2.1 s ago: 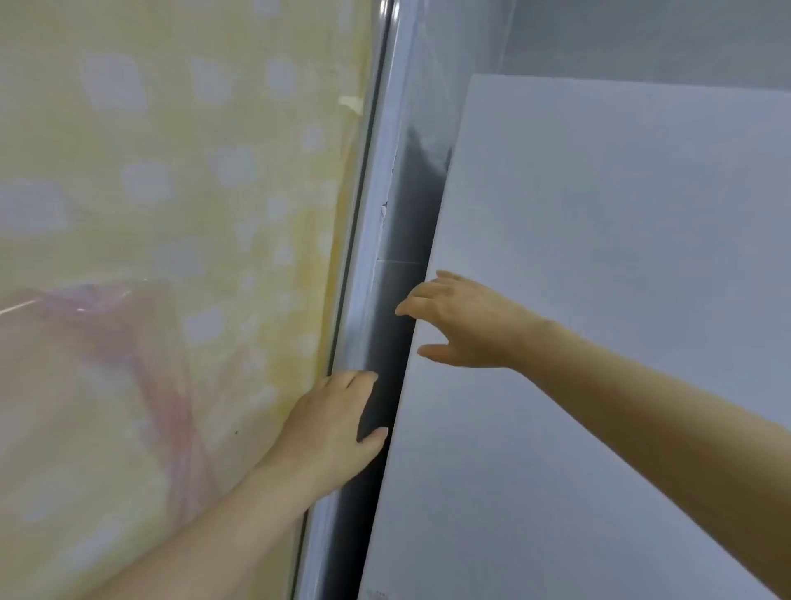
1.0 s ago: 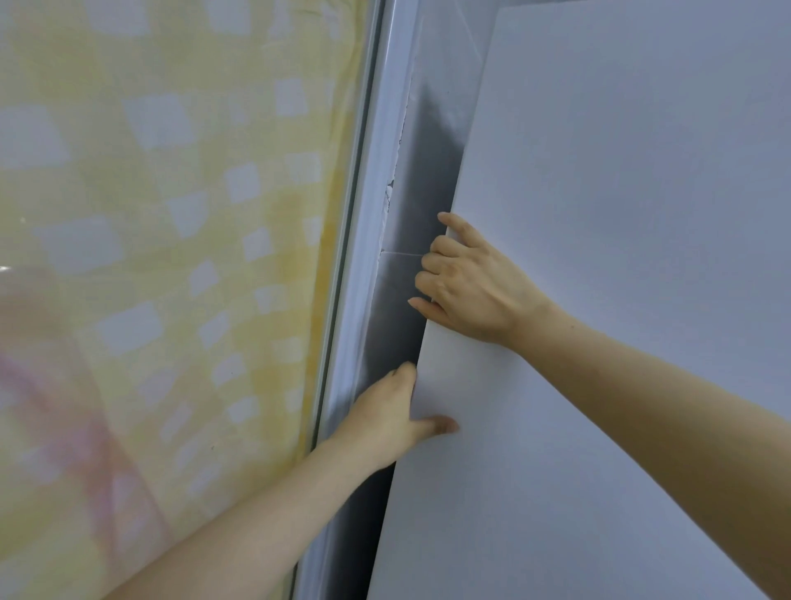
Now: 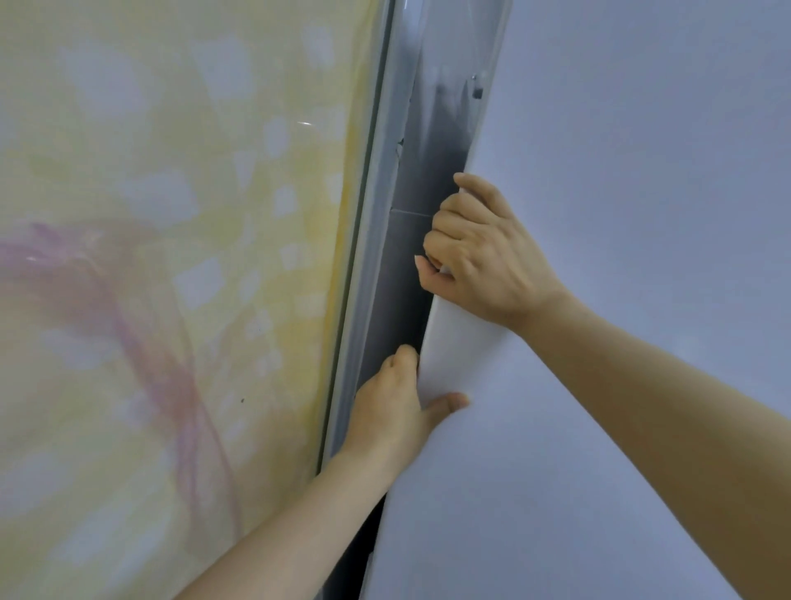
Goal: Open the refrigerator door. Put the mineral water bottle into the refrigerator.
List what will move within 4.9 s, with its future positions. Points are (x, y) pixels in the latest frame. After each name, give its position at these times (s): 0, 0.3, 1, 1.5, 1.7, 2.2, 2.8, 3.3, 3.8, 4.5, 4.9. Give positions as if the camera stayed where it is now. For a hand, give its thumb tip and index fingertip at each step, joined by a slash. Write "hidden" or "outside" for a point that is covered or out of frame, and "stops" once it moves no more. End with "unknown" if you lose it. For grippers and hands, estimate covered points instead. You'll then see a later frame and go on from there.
white refrigerator door: (618, 309) (725, 356) hidden hidden hidden hidden hidden hidden hidden hidden hidden
left hand: (469, 389)/(423, 375) (505, 459)/(437, 441) unknown
right hand: (428, 239)/(454, 256) (454, 248)/(482, 279) unknown

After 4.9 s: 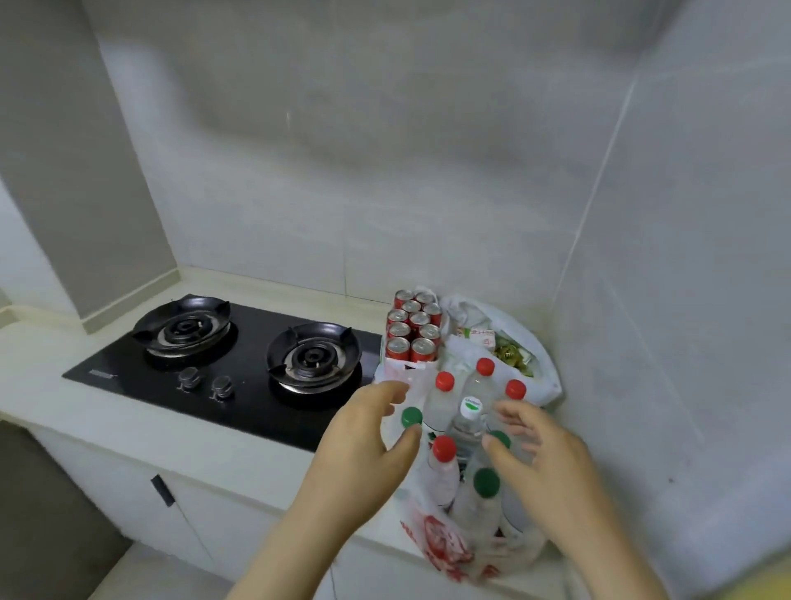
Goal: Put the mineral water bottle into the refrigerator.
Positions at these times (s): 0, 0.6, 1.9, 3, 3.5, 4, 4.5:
green-capped water bottle: (405, 452) (405, 452) (403, 453) (403, 347) (365, 246) (267, 206) (47, 201)
green-capped water bottle: (476, 513) (476, 513) (472, 509) (492, 362) (434, 227) (325, 150) (149, 115)
left hand: (419, 420)/(414, 377) (426, 402)/(431, 371) (428, 432)/(423, 422) (424, 297)/(421, 287) (378, 160)/(376, 160) (271, 87)/(269, 90) (2, 11)/(15, 35)
right hand: (482, 440)/(485, 408) (485, 452)/(495, 424) (461, 485)/(477, 480) (498, 307)/(501, 305) (448, 142)/(456, 149) (316, 53)/(317, 64) outside/(85, 5)

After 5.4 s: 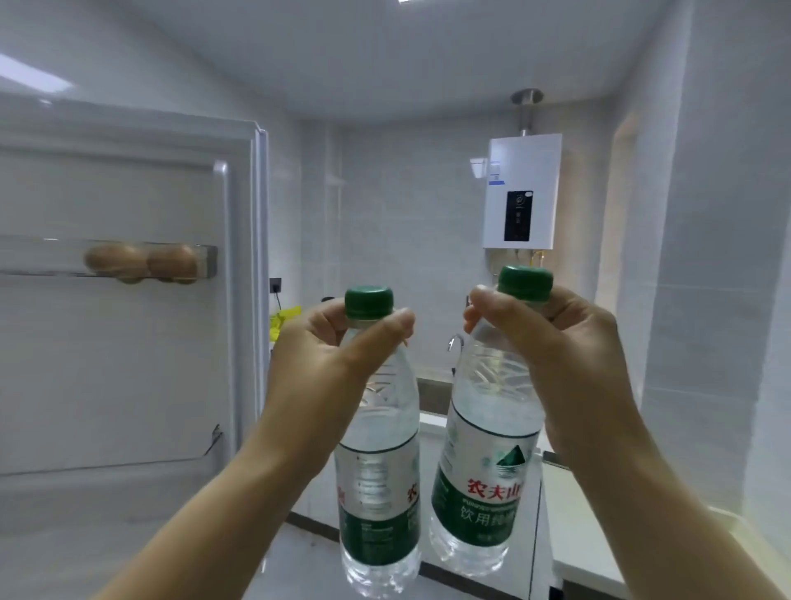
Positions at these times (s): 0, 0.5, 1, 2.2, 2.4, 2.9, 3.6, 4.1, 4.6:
green-capped water bottle: (377, 445) (227, 447) outside outside outside outside outside outside outside
green-capped water bottle: (491, 427) (332, 400) (47, 485) outside outside outside outside outside outside
left hand: (411, 318)/(410, 322) (256, 319)/(239, 329) outside outside outside outside outside outside outside
right hand: (475, 292)/(476, 302) (309, 299)/(309, 303) outside outside outside outside outside outside outside

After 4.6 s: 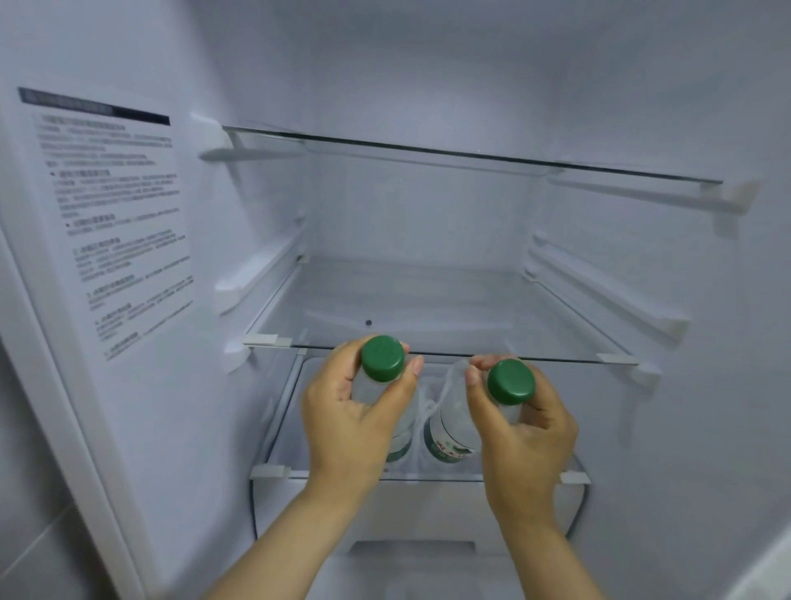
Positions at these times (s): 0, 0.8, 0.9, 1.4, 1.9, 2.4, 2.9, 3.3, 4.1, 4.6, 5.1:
green-capped water bottle: (387, 408) (368, 420) (365, 420) (355, 415) (341, 408) (326, 371) (314, 361) (312, 366) (310, 366) (313, 375) (313, 375)
green-capped water bottle: (467, 417) (442, 419) (442, 420) (429, 415) (402, 403) (373, 377) (371, 375) (354, 366) (348, 366) (372, 381) (372, 381)
left hand: (423, 357)/(406, 349) (384, 452)/(365, 397) (371, 460)/(353, 404) (348, 459)/(332, 413) (336, 450)/(316, 410) (325, 407)/(305, 388) (320, 401)/(295, 378) (318, 413)/(299, 392) (312, 419)/(297, 395) (368, 459)/(354, 409) (571, 577)/(578, 507)
right hand: (468, 366)/(480, 362) (431, 450)/(454, 400) (430, 454)/(452, 405) (421, 462)/(437, 408) (389, 450)/(410, 392) (367, 432)/(375, 376) (362, 429)/(376, 373) (340, 416)/(355, 363) (345, 408)/(364, 358) (452, 466)/(450, 417) outside/(663, 561)

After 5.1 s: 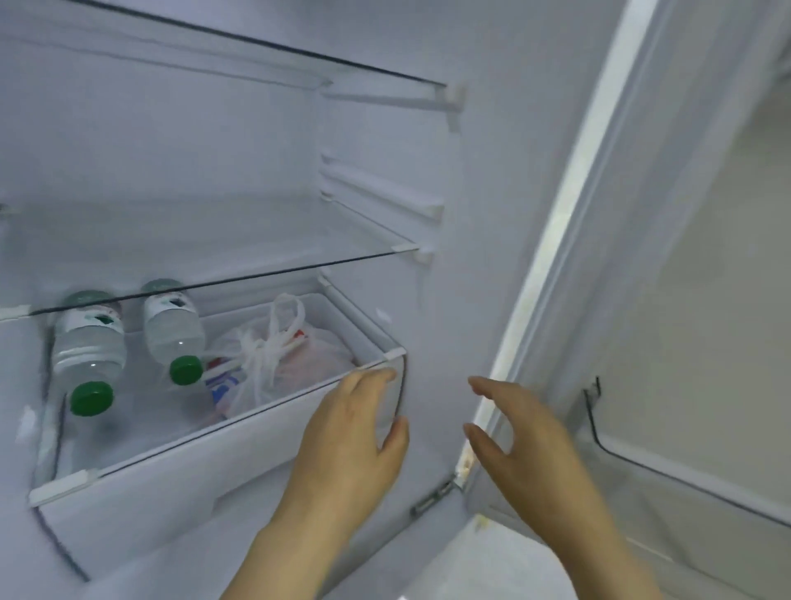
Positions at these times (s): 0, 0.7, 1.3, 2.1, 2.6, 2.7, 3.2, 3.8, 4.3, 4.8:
left hand: (404, 411)/(400, 362) (721, 524)/(710, 440) unknown
right hand: (457, 422)/(454, 371) outside unknown

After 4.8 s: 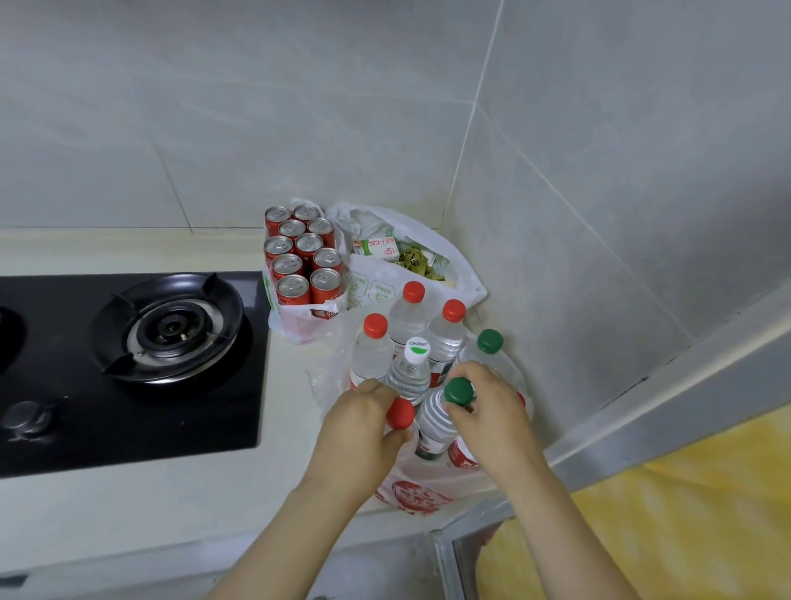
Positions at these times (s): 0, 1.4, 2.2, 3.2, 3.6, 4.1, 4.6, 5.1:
red-capped water bottle: (394, 443) outside hidden hidden hidden hidden hidden hidden

